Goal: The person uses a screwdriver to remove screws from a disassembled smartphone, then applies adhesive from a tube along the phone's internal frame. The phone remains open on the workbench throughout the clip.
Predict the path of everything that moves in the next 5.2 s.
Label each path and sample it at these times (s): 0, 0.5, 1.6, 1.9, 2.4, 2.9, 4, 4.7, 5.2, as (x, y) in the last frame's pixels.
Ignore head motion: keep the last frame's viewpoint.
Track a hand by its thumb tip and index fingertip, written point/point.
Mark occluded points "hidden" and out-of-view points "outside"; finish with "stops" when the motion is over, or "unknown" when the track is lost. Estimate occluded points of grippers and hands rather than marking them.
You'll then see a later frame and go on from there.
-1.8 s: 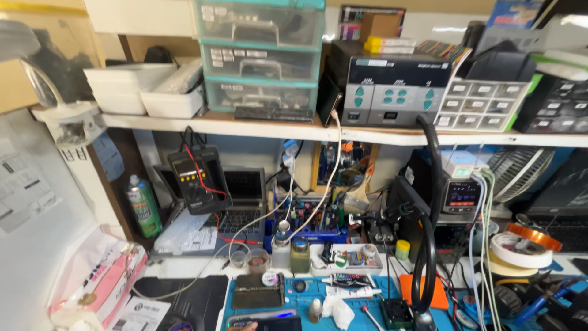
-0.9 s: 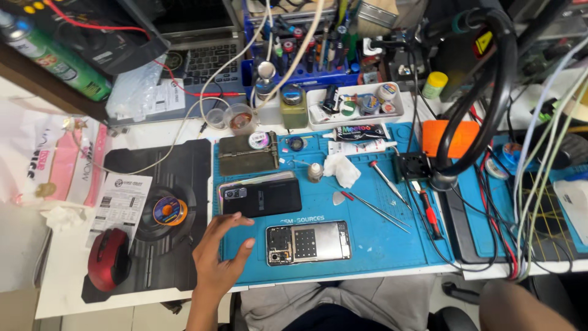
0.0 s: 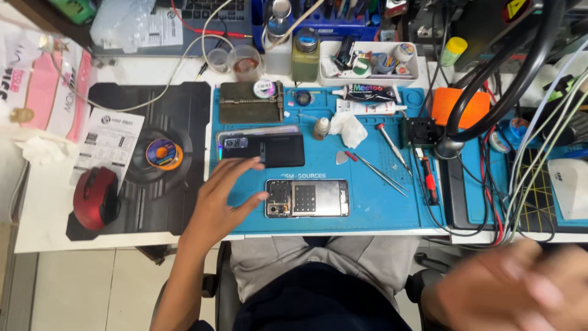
opened smartphone without back cover: (307, 199) (306, 201) (328, 209) (309, 205) stops
black adhesive tube: (370, 93) (370, 93) (370, 93) (350, 98) (377, 130) (376, 263) (394, 257) (444, 243) (425, 216)
small white tube cap: (335, 92) (335, 92) (335, 92) (334, 96) (332, 111) hidden (310, 215) (300, 162) (300, 162)
left hand: (268, 199)/(258, 158) (276, 229)/(268, 169) (333, 250)/(310, 179) (295, 233)/(276, 179) (264, 231)/(256, 189) (320, 246)/(326, 227) (342, 206)/(332, 219) (303, 210)/(300, 167) (277, 231)/(273, 171)
right hand: (472, 279)/(544, 265) (335, 233)/(342, 171) (376, 105)/(363, 89) (368, 100)/(362, 98) (387, 152)/(398, 133) (406, 289)/(406, 262) (427, 288)/(432, 264) (465, 251)/(452, 231) (434, 220)/(426, 203)

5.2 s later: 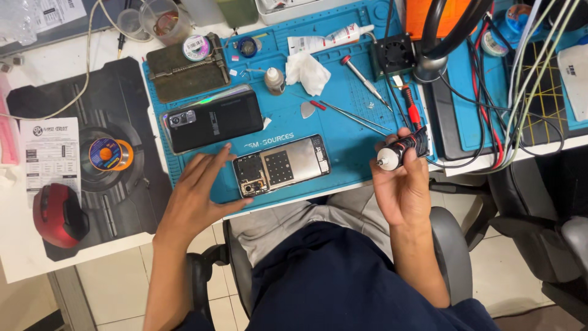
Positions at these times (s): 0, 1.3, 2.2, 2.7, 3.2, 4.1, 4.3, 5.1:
opened smartphone without back cover: (281, 165) (330, 137) (310, 130) stops
black adhesive tube: (404, 150) (415, 157) (327, 123) (327, 125) (329, 123) (334, 124) (332, 125) (337, 123)
left hand: (251, 201)/(226, 141) (282, 89)/(335, 50) (252, 95)/(302, 56) stops
right hand: (414, 153)/(405, 134) (387, 160)/(409, 138) (298, 120)/(315, 100) (301, 120)/(316, 102) (302, 119)/(317, 101) (309, 117)/(324, 102) (307, 117)/(323, 102) (313, 114)/(329, 101)

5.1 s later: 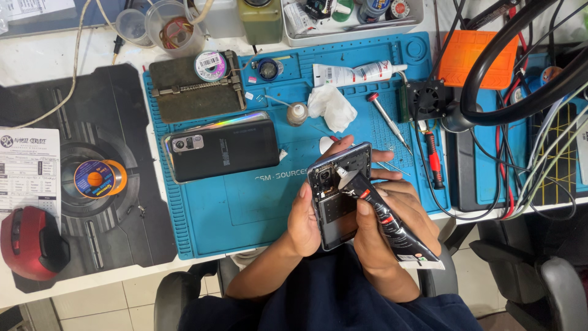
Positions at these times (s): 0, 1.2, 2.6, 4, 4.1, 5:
black adhesive tube: (389, 219) (401, 211) (413, 205) (418, 212) (417, 213) (414, 228)
left hand: (301, 180)/(352, 134) (295, 181)/(344, 135) (299, 179)/(347, 133) (290, 170)/(339, 129) (289, 170)/(339, 128) (285, 168)/(333, 127)
right hand: (360, 200)/(379, 189) (374, 189)/(384, 183) (390, 183)/(395, 180) (391, 185)/(401, 185) (389, 186)/(401, 186) (388, 199)/(403, 198)

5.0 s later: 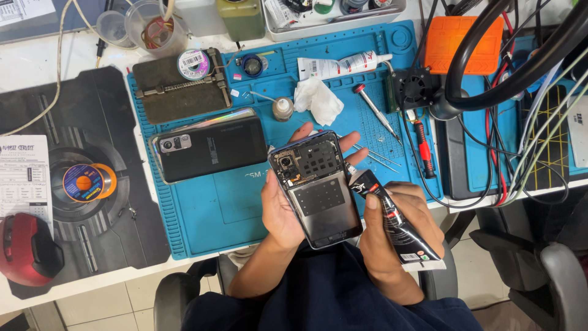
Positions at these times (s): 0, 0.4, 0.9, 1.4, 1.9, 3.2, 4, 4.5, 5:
opened smartphone without back cover: (316, 189) (317, 187) (317, 188) (315, 187) hidden (309, 186) (307, 182) (313, 186) (317, 189)
black adhesive tube: (395, 221) (398, 225) (401, 232) (401, 239) (403, 245) (415, 269) (425, 281) (481, 270) (413, 242)
right hand: (370, 193)/(384, 191) (373, 198)/(387, 196) (374, 204)/(389, 203) (375, 210)/(387, 210) (375, 218)/(390, 218) (385, 239)/(399, 240) (396, 251)/(409, 252) (465, 263)/(464, 248) (379, 251)/(422, 221)

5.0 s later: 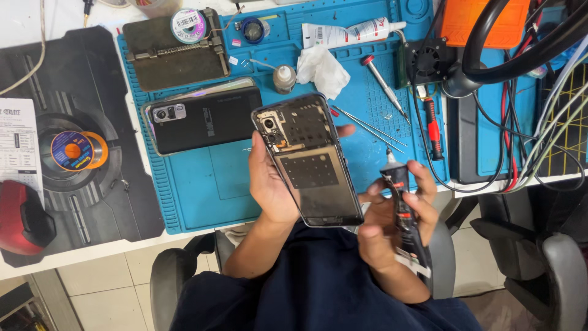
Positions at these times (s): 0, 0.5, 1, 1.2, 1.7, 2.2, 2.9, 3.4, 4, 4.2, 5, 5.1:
opened smartphone without back cover: (308, 160) (308, 149) (317, 153) (317, 154) (319, 154) (317, 158) (331, 154) (346, 172) (330, 175) stops
black adhesive tube: (406, 217) (389, 218) (392, 228) (388, 230) (381, 225) (381, 225) (411, 196) (435, 172) (418, 175) (418, 177) stops
left hand: (250, 133)/(305, 104) (328, 155)/(284, 93) (338, 157)/(275, 93) (340, 158)/(282, 87) (337, 159)/(288, 88) (338, 159)/(280, 94) (327, 169)/(278, 119) (314, 179)/(287, 153) (297, 184)/(301, 170) (296, 183)/(301, 169) (292, 188)/(303, 175) (295, 188)/(300, 175)
right hand: (370, 225)/(417, 195) (334, 201)/(402, 199) (342, 197)/(351, 213) (340, 200)/(395, 210) (340, 198)/(389, 217) (339, 199)/(385, 214) (366, 189)/(423, 180) (388, 174)/(439, 151) (375, 176)/(419, 152) (374, 176)/(418, 155) (376, 178)/(420, 161) (377, 179)/(420, 162)

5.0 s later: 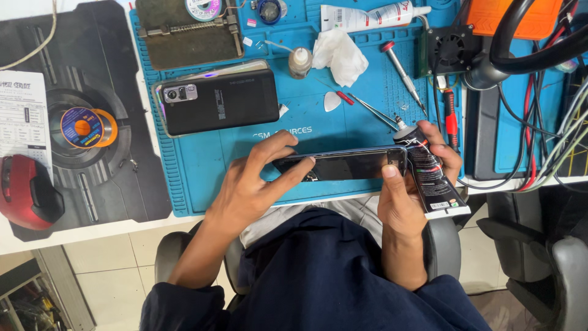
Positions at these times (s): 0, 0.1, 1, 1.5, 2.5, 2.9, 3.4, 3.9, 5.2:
opened smartphone without back cover: (340, 164) (340, 164) (340, 164) (339, 166) (338, 168) (339, 169) (339, 169) (341, 170) (352, 169)
left hand: (299, 173)/(312, 160) (303, 174)/(308, 161) (301, 170)/(309, 160) (297, 169)/(309, 161) (295, 172)/(307, 165) (298, 177)/(302, 166) (300, 174)/(309, 165) (306, 172)/(300, 158) (311, 176)/(307, 162)

